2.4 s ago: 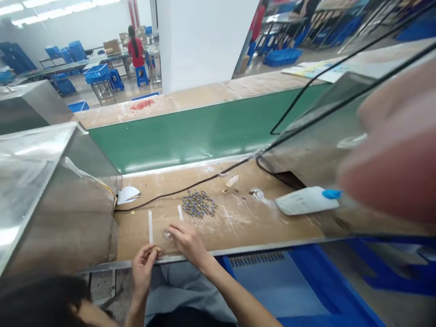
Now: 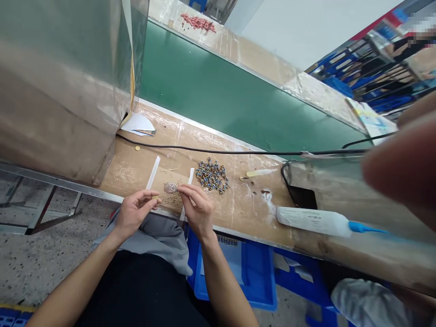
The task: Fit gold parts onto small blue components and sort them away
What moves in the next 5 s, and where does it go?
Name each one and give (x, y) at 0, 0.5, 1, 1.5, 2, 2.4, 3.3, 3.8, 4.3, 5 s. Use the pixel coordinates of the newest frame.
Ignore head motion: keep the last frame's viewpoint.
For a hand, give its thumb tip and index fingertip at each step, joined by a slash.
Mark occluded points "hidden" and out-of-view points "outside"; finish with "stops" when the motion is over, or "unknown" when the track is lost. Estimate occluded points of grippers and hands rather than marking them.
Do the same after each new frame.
small gold disc: (155, 198) (156, 199) (155, 198) (156, 198) (156, 198) (160, 200) (171, 207) (171, 207) (173, 206) (184, 215)
small blue and metal component: hidden (178, 188) (179, 188) (181, 188) (180, 185) (187, 192) (176, 207) (175, 207) (176, 207) (184, 218)
left hand: (160, 201)/(160, 195) (159, 201)/(160, 195) (157, 200)/(159, 196) (159, 200)/(159, 195) (159, 199)/(159, 195) (163, 203)/(162, 196) (174, 210)/(174, 204) (174, 210)/(174, 204) (174, 209)/(178, 204) (178, 217)/(186, 212)

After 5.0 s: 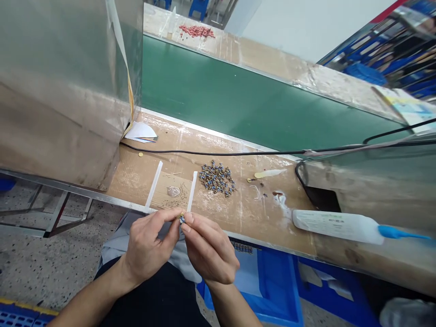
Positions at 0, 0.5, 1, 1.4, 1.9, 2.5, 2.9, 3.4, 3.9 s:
small gold disc: (182, 216) (183, 217) (187, 216) (192, 216) (202, 217) (229, 220) (242, 226) (260, 235) (255, 237)
small blue and metal component: (182, 220) (182, 221) (187, 221) (193, 224) (204, 225) (229, 228) (241, 233) (254, 231) (249, 231)
left hand: (176, 219)/(183, 213) (178, 218)/(187, 217) (186, 217)/(190, 217) (186, 217)/(191, 218) (193, 218)/(200, 221) (220, 220)/(223, 223) (237, 227)/(234, 229) (265, 239)/(250, 244) (263, 239)/(246, 242)

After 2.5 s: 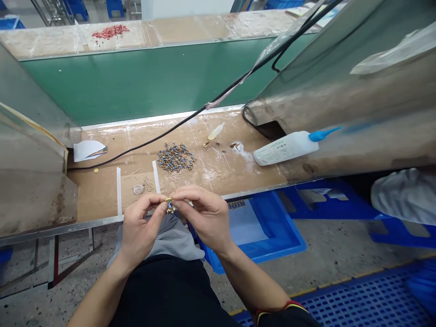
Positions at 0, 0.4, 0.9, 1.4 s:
small gold disc: (168, 200) (182, 199) (189, 201) (186, 205)
small blue and metal component: (170, 207) (184, 206) (183, 201) (180, 202)
left hand: (165, 203)/(169, 204) (181, 202)/(182, 204) (192, 203)/(190, 212) (190, 204)/(186, 213)
right hand: (174, 201)/(172, 200) (187, 200)/(186, 200) (191, 199)/(189, 194) (187, 202)/(185, 197)

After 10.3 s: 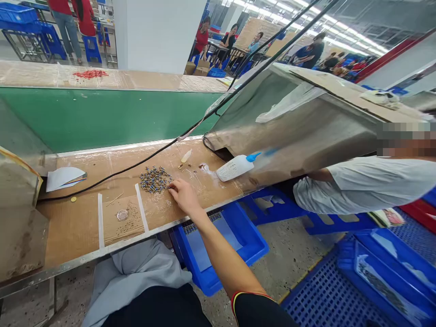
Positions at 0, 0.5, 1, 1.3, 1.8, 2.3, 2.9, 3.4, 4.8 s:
small gold disc: hidden hidden hidden (96, 257) (100, 243) (113, 239) (111, 240) (106, 242) (108, 239)
small blue and metal component: hidden (171, 194) (159, 205) (152, 206) (149, 207) (146, 211) (124, 217) (121, 219) (124, 215)
right hand: (170, 189)/(168, 189) (173, 195)/(173, 195) (159, 207)/(161, 203) (153, 209)/(154, 203) (151, 209)/(152, 205) (151, 211)/(147, 213) (131, 215)/(125, 218) (130, 217)/(121, 221) (131, 214)/(124, 216)

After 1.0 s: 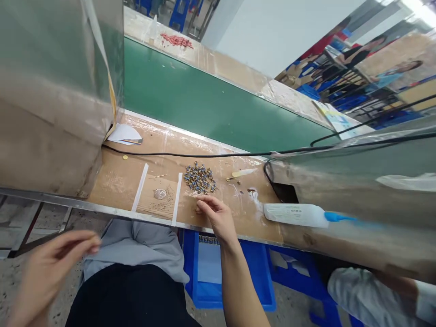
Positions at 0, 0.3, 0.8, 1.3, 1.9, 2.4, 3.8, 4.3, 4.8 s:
small gold disc: hidden (134, 214) (139, 203) (150, 206) (148, 207) (143, 205) stops
small blue and metal component: (198, 200) (190, 197) (186, 196) (183, 198) (167, 194) (163, 194) (167, 192) stops
left hand: (103, 235)/(103, 231) (136, 217)/(137, 207) (139, 204)/(138, 200) (150, 206)/(150, 204) stops
right hand: (199, 203)/(199, 199) (192, 201)/(191, 195) (188, 200)/(188, 196) (189, 201)/(183, 200) (174, 195)/(167, 195) (171, 197)/(162, 195) (173, 195)/(167, 193) stops

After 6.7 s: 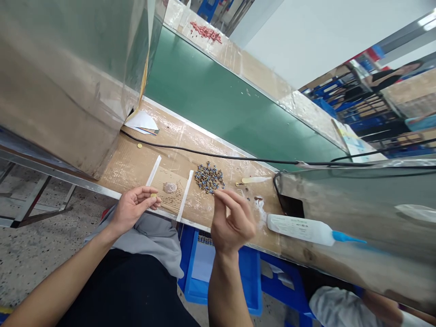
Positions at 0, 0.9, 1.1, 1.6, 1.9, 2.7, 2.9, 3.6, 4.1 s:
small gold disc: (154, 195) (168, 209) (169, 208) (153, 196) (152, 196) (153, 196) (161, 201) (167, 206) (166, 206)
small blue and metal component: hidden (181, 207) (179, 209) (184, 182) (175, 182) (178, 180) (179, 192) (172, 207) (170, 206)
left hand: (157, 197)/(157, 193) (172, 212)/(173, 202) (173, 213)/(173, 203) (156, 200)/(154, 193) (157, 198)/(155, 193) (157, 199)/(156, 193) (164, 204)/(162, 196) (166, 209)/(171, 200) (166, 210)/(171, 201)
right hand: (215, 197)/(213, 192) (188, 209)/(186, 206) (186, 212)/(185, 209) (192, 186)/(185, 183) (182, 183)/(174, 181) (186, 183)/(176, 179) (187, 194)/(182, 191) (178, 209)/(175, 206) (177, 210)/(172, 207)

